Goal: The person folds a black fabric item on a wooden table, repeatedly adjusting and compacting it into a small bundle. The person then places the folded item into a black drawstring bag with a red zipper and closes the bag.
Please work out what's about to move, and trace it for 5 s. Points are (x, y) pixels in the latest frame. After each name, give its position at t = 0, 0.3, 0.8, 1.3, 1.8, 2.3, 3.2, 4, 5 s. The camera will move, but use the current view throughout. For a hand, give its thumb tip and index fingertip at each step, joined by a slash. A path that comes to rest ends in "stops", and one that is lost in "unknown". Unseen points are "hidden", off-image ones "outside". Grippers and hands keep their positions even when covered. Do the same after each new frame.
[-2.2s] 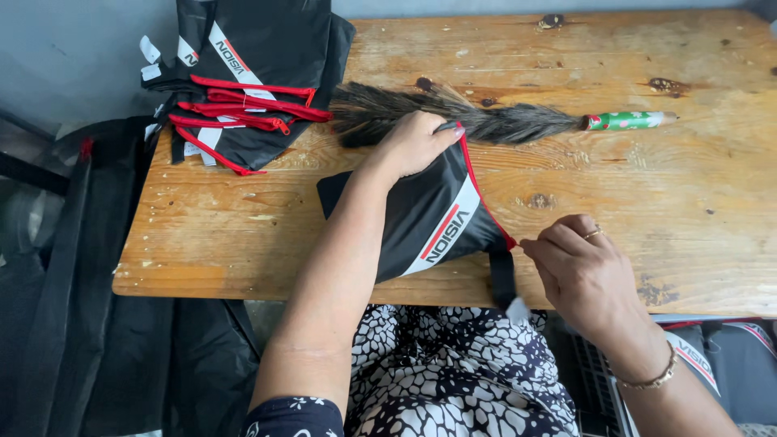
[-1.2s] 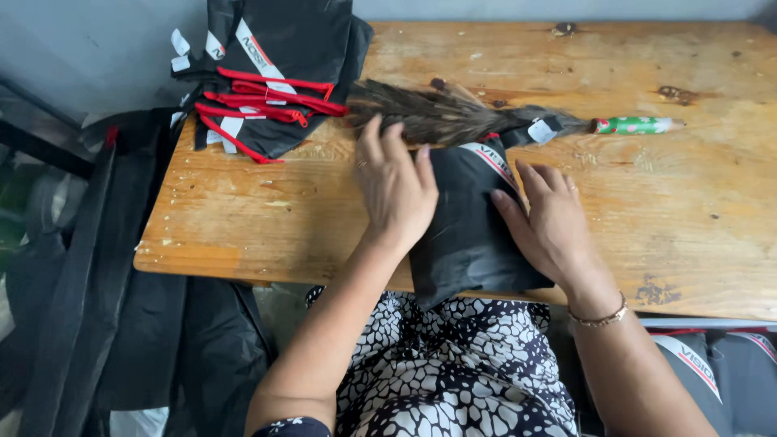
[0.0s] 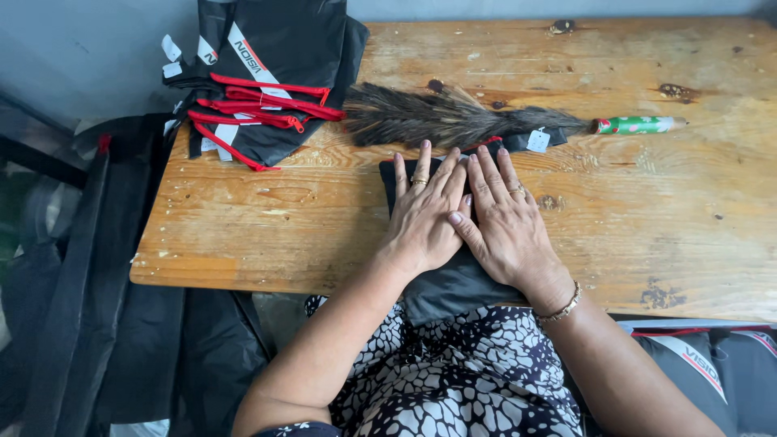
black pouch with red zipper: (464, 237) (460, 229) (464, 208) (475, 176) (459, 182) (463, 202) (468, 221) (459, 223) (460, 215)
left hand: (469, 202)/(465, 162) (421, 166)/(380, 146) (454, 140)/(427, 114) (458, 161)/(438, 107) (465, 121)/(449, 114) (450, 132)/(440, 134) (438, 154)/(427, 144) (442, 153)/(428, 146) (530, 226)/(512, 164)
right hand: (448, 218)/(471, 160) (476, 187)/(514, 149) (478, 178)/(493, 116) (493, 184)/(520, 117) (482, 152)/(500, 127) (485, 133)/(492, 112) (485, 139)/(511, 106) (424, 208)/(437, 134) (438, 217)/(442, 153)

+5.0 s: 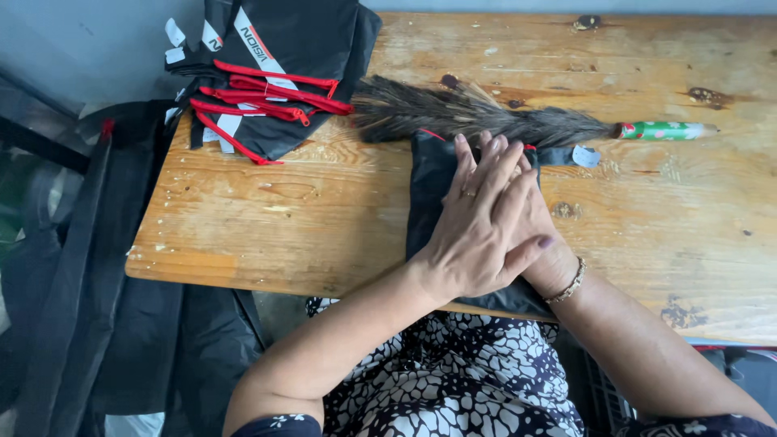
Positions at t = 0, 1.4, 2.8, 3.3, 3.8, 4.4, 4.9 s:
black pouch with red zipper: (474, 225) (475, 226) (461, 226) (584, 299) outside outside outside
left hand: (551, 243)/(534, 173) (545, 271)/(494, 159) (427, 188)/(407, 147) (518, 295)/(501, 221) outside outside outside
right hand: (449, 224)/(457, 156) (476, 193)/(481, 155) (476, 172)/(504, 114) (649, 333)/(705, 214) outside outside outside

